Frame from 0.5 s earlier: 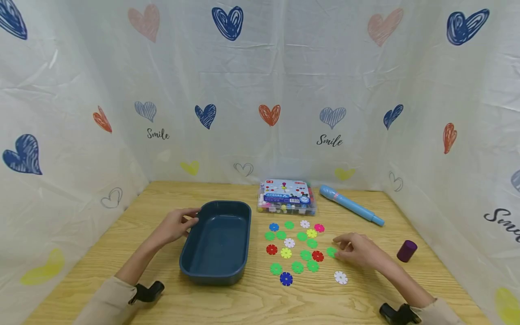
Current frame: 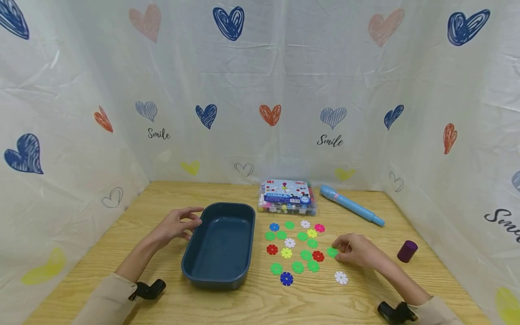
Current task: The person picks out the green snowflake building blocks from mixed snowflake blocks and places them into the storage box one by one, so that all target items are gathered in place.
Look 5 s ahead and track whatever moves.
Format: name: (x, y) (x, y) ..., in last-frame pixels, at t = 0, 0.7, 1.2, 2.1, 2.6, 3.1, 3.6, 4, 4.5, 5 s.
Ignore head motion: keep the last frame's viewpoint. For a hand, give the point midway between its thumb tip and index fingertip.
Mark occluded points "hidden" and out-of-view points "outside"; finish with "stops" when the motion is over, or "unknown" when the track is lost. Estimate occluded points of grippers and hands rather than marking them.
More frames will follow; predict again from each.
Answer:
green snowflake block: (332, 253) (332, 252) (332, 250) (328, 243) (314, 229) (291, 216) (270, 210) (256, 206) (241, 202) (228, 210)
right hand: (333, 257) (333, 257) (332, 253) (329, 241) (314, 228) (291, 216) (270, 209) (256, 204) (240, 201) (226, 209)

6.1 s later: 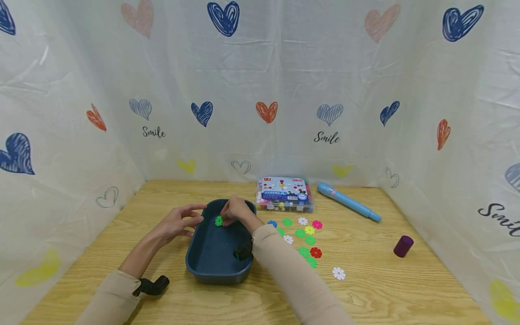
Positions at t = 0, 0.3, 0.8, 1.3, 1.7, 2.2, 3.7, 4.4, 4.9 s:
right hand: (217, 218) (218, 218) (222, 210) (243, 203) (266, 209) (297, 223) (310, 244) stops

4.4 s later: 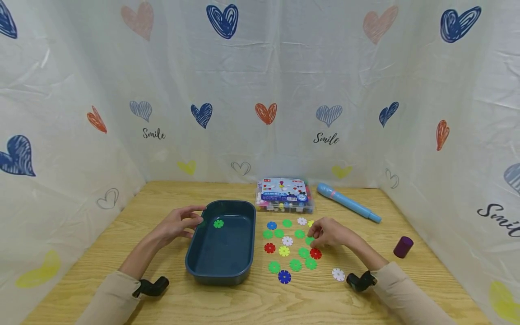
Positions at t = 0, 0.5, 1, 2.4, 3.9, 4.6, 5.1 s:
green snowflake block: (310, 241) (310, 240) (310, 236) (289, 211) (229, 210) (222, 222) (216, 230)
right hand: (309, 245) (309, 244) (310, 237) (288, 209) (227, 208) (219, 221) (215, 226)

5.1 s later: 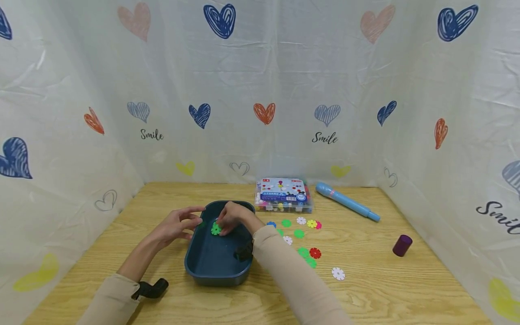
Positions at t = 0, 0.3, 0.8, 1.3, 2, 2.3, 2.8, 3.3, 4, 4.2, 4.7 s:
right hand: (214, 227) (213, 229) (221, 217) (243, 209) (287, 223) (294, 228) (299, 234) (298, 236) (299, 235) (299, 235) (301, 230)

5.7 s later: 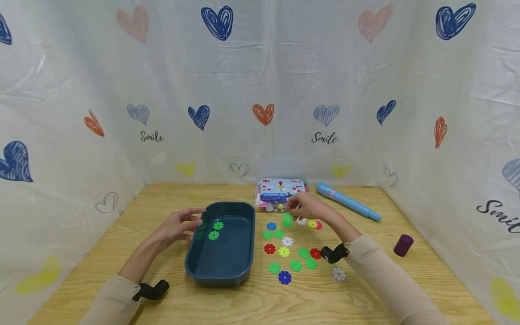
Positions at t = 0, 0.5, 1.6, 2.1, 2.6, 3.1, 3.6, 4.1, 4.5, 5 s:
green snowflake block: (287, 218) (269, 211) (235, 212) (221, 223) (215, 233) (212, 240) (211, 244) stops
right hand: (286, 214) (268, 209) (233, 209) (218, 220) (212, 230) (209, 238) (209, 239) (220, 224) (241, 213) (269, 215)

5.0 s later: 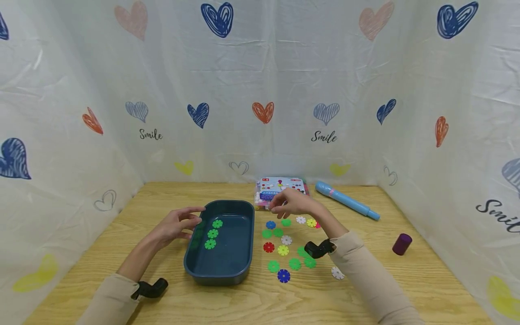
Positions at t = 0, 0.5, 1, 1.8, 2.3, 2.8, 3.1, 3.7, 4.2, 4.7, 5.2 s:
green snowflake block: (302, 252) (302, 252) (302, 252) (302, 251) (301, 249) (302, 247) (302, 247) (299, 239) (289, 231) (271, 224) (251, 219)
right hand: (269, 214) (287, 222) (297, 242) (302, 254) (300, 252) (301, 251) (302, 249) (299, 237) (287, 229) (270, 221) (248, 217)

